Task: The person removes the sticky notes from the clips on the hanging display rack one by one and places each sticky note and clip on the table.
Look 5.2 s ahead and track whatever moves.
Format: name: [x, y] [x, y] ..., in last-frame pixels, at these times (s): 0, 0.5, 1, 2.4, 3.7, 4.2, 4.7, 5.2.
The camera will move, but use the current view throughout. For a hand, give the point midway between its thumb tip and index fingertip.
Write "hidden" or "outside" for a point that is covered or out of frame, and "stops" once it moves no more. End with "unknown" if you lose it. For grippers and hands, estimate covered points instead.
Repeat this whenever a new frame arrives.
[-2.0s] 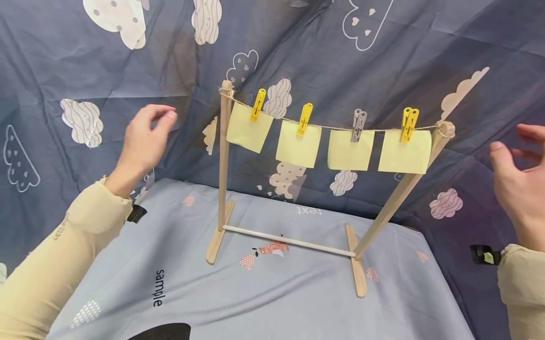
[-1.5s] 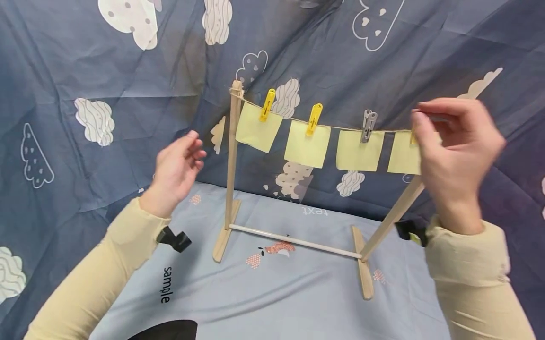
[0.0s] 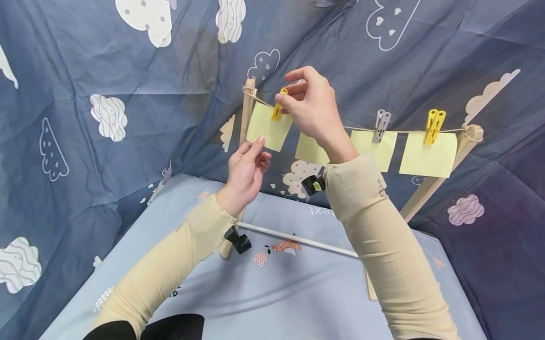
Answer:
yellow sticky note: [269, 127] [270, 127] [270, 127] [267, 129] [277, 177] [268, 208] [255, 226] [253, 244]
yellow clothespin: [279, 105] [279, 104] [278, 105] [284, 89] [375, 131] [411, 186] [391, 242] [357, 277]
left hand: [271, 141] [273, 139] [273, 139] [268, 143] [270, 184] [260, 208] [250, 227] [250, 244]
right hand: [289, 88] [288, 88] [288, 89] [296, 76] [395, 126] [435, 184] [410, 238] [373, 270]

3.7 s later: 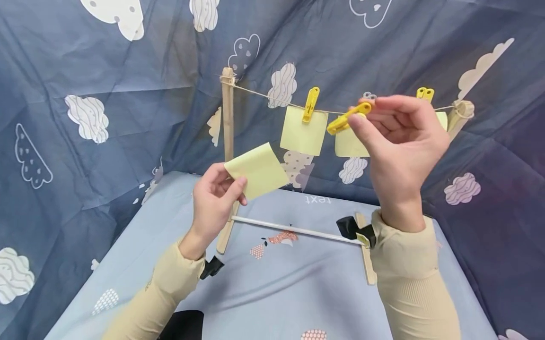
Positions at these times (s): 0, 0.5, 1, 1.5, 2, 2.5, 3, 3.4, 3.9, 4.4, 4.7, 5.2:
yellow sticky note: [258, 171] [254, 201] [245, 219] [247, 236] [249, 249] [250, 253] [252, 254] [252, 254] [252, 255] [253, 256] stops
yellow clothespin: [349, 118] [398, 170] [383, 227] [352, 262] [347, 274] [345, 276] stops
left hand: [252, 178] [245, 203] [240, 222] [243, 238] [248, 252] [251, 259] [246, 258] [246, 259] [249, 258] [249, 263] [249, 268] [258, 231]
right hand: [372, 111] [420, 169] [401, 224] [368, 256] [361, 265] [355, 267] [352, 270] [352, 271] [353, 273] [353, 273] [359, 268] [372, 234]

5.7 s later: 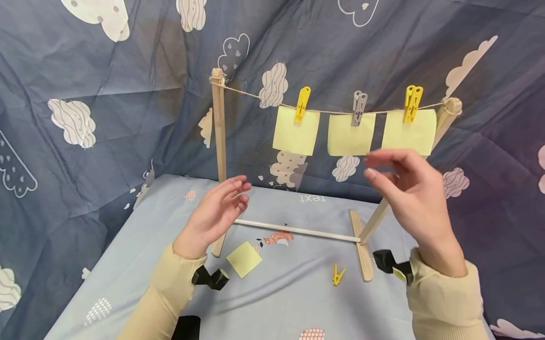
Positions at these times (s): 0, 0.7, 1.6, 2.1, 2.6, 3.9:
left hand: [252, 182] [277, 152] [298, 143] [293, 144] [294, 146] [290, 154]
right hand: [378, 168] [322, 90] [312, 85] [310, 85] [306, 86] [307, 82]

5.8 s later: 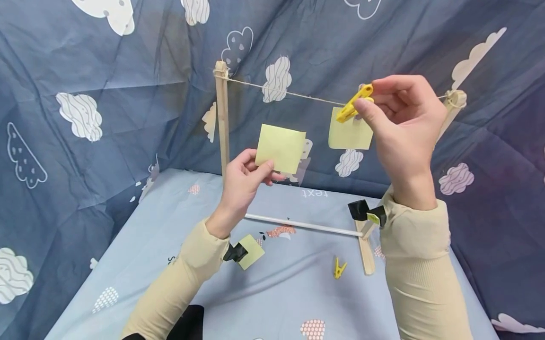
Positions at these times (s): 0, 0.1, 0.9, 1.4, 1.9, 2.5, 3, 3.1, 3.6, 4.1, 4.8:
yellow sticky note: [280, 149] [278, 151] [275, 183] [278, 206] [288, 233] [289, 256] [293, 260] [292, 261] stops
yellow clothespin: [354, 104] [361, 108] [385, 162] [384, 193] [376, 231] [359, 273] stops
left hand: [281, 162] [280, 164] [274, 192] [277, 214] [288, 240] [290, 258] [290, 261] [289, 262] [291, 269] [296, 281] [295, 273]
right hand: [375, 92] [381, 97] [411, 152] [406, 189] [395, 227] [373, 263] [370, 269] [368, 270] [367, 271] [369, 273] [380, 268]

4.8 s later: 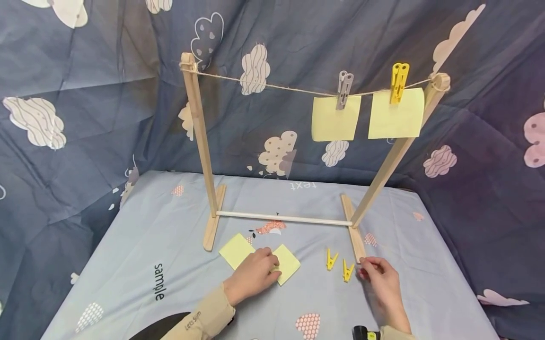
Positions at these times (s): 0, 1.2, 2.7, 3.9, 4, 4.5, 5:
yellow sticky note: [336, 119] [336, 119] [332, 124] [330, 130] [330, 130] [328, 130] [324, 130]
gray clothespin: [344, 90] [344, 90] [343, 95] [345, 85] [346, 83] [345, 78] [347, 76]
left hand: [286, 270] [313, 166] [329, 137] [328, 144] [328, 144] [326, 144] [320, 147]
right hand: [371, 257] [372, 90] [354, 81] [361, 68] [362, 67] [361, 63] [365, 59]

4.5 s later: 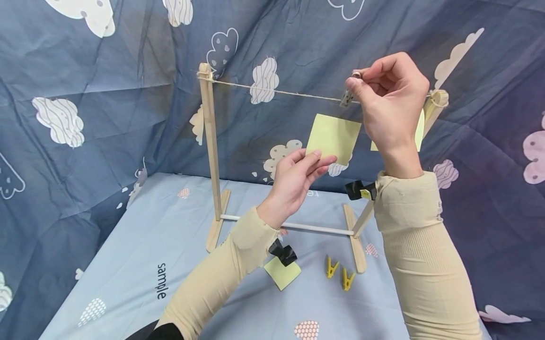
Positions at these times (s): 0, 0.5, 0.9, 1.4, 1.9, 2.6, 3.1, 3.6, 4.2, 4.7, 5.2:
yellow sticky note: [333, 139] [328, 139] [322, 140] [314, 140] [304, 146] [280, 173] [262, 189] [250, 212] [251, 249] [246, 280] [243, 295]
gray clothespin: [350, 91] [352, 89] [360, 90] [367, 97] [379, 107] [411, 142] [426, 168] [421, 194] [380, 233] [346, 274] [336, 292]
left hand: [331, 151] [325, 153] [319, 153] [310, 156] [299, 157] [273, 185] [258, 199] [247, 217] [248, 245] [249, 272] [245, 287]
right hand: [365, 77] [369, 74] [378, 75] [390, 86] [403, 97] [435, 133] [444, 162] [439, 190] [388, 230] [351, 271] [337, 294]

